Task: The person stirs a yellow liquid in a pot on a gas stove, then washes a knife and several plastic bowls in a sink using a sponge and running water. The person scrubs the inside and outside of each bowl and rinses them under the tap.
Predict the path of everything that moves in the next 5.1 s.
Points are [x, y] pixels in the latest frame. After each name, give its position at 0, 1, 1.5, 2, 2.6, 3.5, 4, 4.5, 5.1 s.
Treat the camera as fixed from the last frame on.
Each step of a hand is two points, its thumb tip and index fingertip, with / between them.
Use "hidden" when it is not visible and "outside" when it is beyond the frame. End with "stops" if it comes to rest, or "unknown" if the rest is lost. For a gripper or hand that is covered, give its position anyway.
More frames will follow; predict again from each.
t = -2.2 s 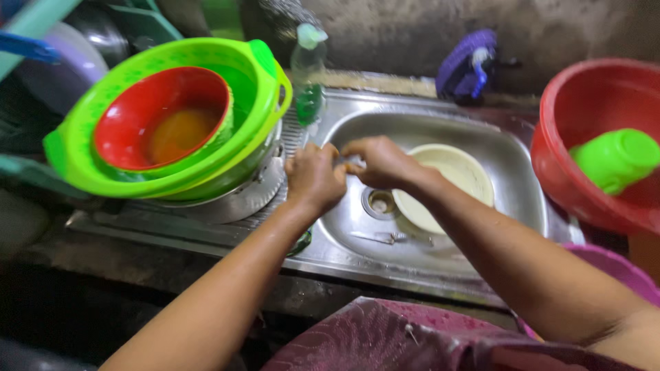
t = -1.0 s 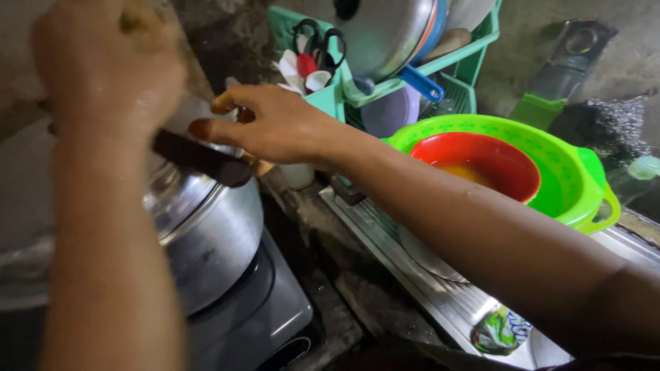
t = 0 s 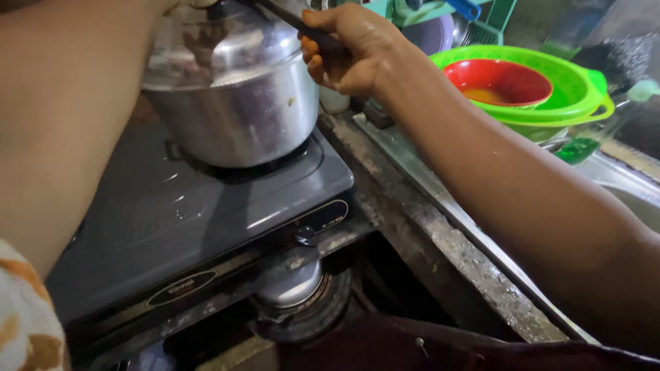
aluminium pot lid: [222, 41] [232, 44] hidden hidden outside outside outside outside outside
black spatula: [284, 15] outside outside [246, 5] [265, 50] [220, 56] [266, 43] [229, 63] [201, 60]
left hand: [198, 12]/[194, 2] [224, 3]/outside unknown
right hand: [306, 11]/[307, 28] outside/[318, 3] outside outside [275, 35]/[279, 36] [222, 54]/[236, 47] [271, 27]/[284, 25] [226, 46]/[244, 50] [200, 55]/[219, 52]

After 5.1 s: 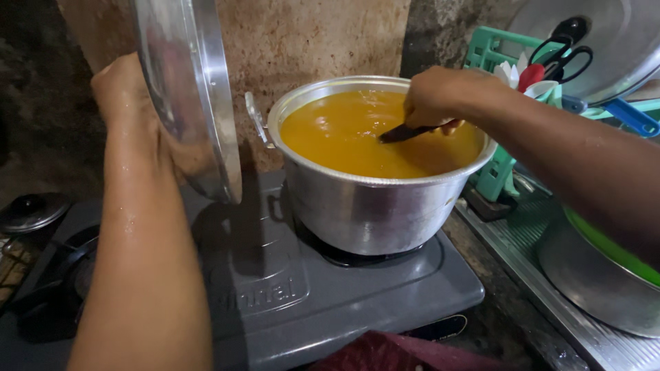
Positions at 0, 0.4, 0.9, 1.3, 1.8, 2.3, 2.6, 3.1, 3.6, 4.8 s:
aluminium pot lid: [191, 91] [187, 92] [200, 94] [199, 98] [199, 98] [207, 96] [204, 98] [203, 95] [208, 97] [212, 97]
black spatula: [402, 132] [462, 120] [469, 144] [405, 153] [425, 129] [481, 135] [460, 147] [394, 143] [442, 128] [403, 140]
left hand: [148, 51]/[154, 52] [150, 56]/[153, 58] [162, 57]/[162, 58] [164, 61]/[165, 61] [161, 63]/[163, 63] [165, 64]/[168, 64] [166, 65]/[170, 65] [164, 72]/[168, 70] [166, 71]/[172, 68] [167, 77]/[177, 67]
right hand: [406, 128]/[418, 127] [470, 110]/[486, 113] [483, 133]/[484, 135] [422, 150]/[411, 139] [434, 128]/[444, 126] [495, 127]/[495, 126] [477, 134]/[472, 135] [405, 136]/[401, 134] [450, 125]/[466, 125] [412, 137]/[418, 135]

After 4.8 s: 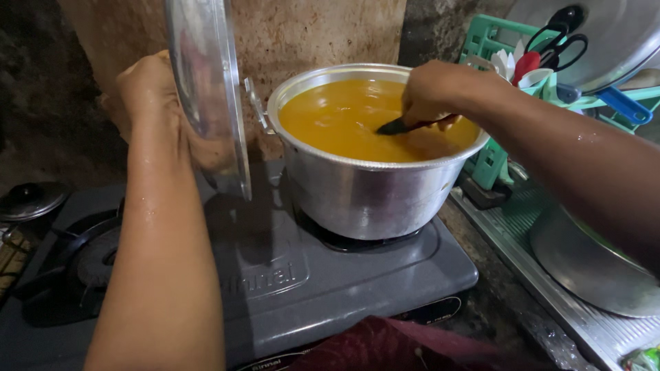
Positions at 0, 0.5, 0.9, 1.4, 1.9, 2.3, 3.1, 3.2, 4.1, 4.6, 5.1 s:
aluminium pot lid: [208, 85] [213, 84] [213, 83] [204, 83] [203, 75] [234, 43] [352, 43] [366, 57] [402, 97] [398, 105] [416, 105]
black spatula: [398, 126] [461, 118] [449, 135] [385, 134] [442, 119] [470, 67] [571, 42] [576, 23] [516, 44] [483, 75] [461, 66]
left hand: [163, 64]/[173, 55] [166, 62]/[176, 51] [166, 57]/[177, 46] [154, 61]/[164, 53] [152, 52]/[166, 42] outside outside outside [406, 54]/[410, 46] [403, 60]/[409, 52] [414, 48]/[408, 45]
right hand: [406, 123]/[413, 121] [473, 108]/[484, 106] [463, 124]/[463, 124] [396, 130]/[399, 126] [452, 113]/[465, 110] [534, 71]/[526, 60] [622, 50]/[609, 49] [635, 45]/[615, 50] [553, 96]/[551, 73] [511, 109]/[513, 84] [489, 88]/[491, 69]

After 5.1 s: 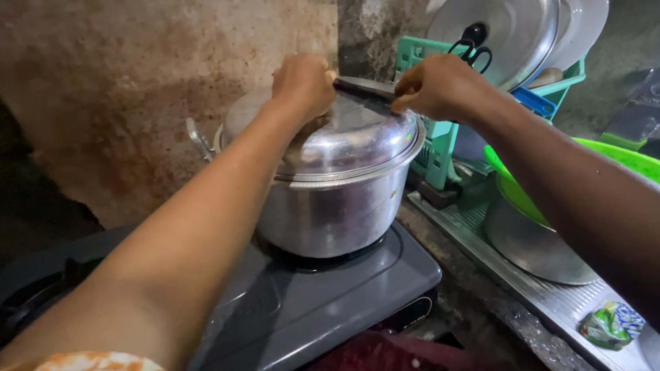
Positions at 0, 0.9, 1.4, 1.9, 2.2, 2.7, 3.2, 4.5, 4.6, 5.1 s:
black spatula: [371, 91] [424, 99] [424, 99] [424, 99] hidden hidden hidden hidden hidden hidden
left hand: [329, 80]/[325, 77] [402, 71]/[387, 31] [623, 109]/[599, 67] outside outside outside outside outside outside outside
right hand: [396, 107]/[397, 90] [405, 54]/[414, 13] [636, 104]/[659, 73] outside outside outside outside outside outside outside

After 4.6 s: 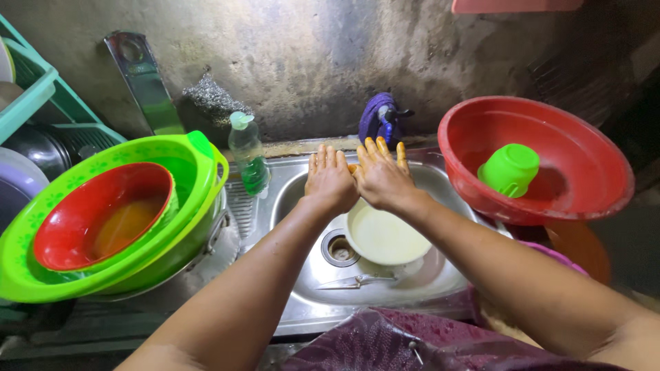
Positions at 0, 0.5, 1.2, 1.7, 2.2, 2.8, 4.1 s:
small steel knife: [356, 282] [356, 282] [356, 282] [356, 282] [354, 265] [352, 244] [345, 224]
pink plastic bowl: [541, 268] [541, 268] [541, 268] [541, 268] [541, 268] [528, 284] [438, 214]
left hand: [353, 170]/[337, 149] [344, 194]/[331, 173] [310, 202]/[310, 197] [330, 252]/[332, 253] [343, 258]/[342, 267] [359, 239]/[361, 238] [355, 227]/[353, 228]
right hand: [354, 170]/[362, 147] [342, 191]/[353, 172] [323, 195]/[321, 192] [369, 283]/[363, 261] [354, 261]/[353, 261] [449, 261]/[489, 237] [410, 243]/[408, 233]

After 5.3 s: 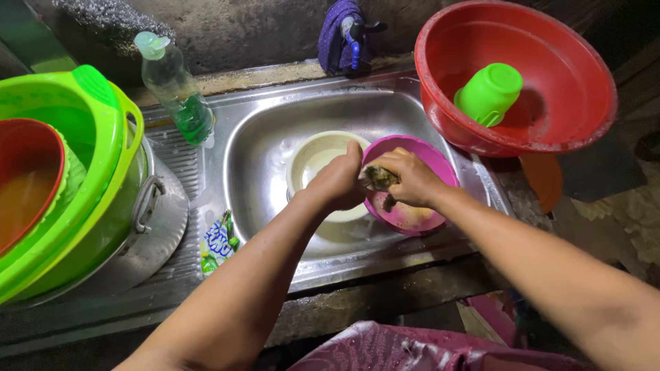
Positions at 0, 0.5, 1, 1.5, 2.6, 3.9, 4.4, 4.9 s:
small steel knife: hidden hidden [343, 179] [304, 193] [295, 192] [292, 180] [315, 175] [313, 178]
pink plastic bowl: [410, 185] [410, 185] [410, 185] [409, 197] [458, 226] stops
worn green sponge: [378, 177] [386, 181] [401, 197] [462, 233] [462, 233] [462, 233] [462, 233] hidden
cream plastic bowl: [330, 173] [330, 173] [330, 173] [330, 173] [329, 180] [335, 188] stops
left hand: [371, 191]/[353, 160] [368, 189]/[362, 162] [336, 182]/[345, 186] [303, 187]/[309, 195] [296, 187]/[301, 191] [288, 175]/[294, 179] [308, 166]/[315, 171] [309, 166]/[314, 173]
right hand: [388, 187]/[371, 170] [387, 188]/[380, 175] [398, 207]/[397, 183] [374, 224]/[380, 204] [374, 183]/[380, 174] unknown

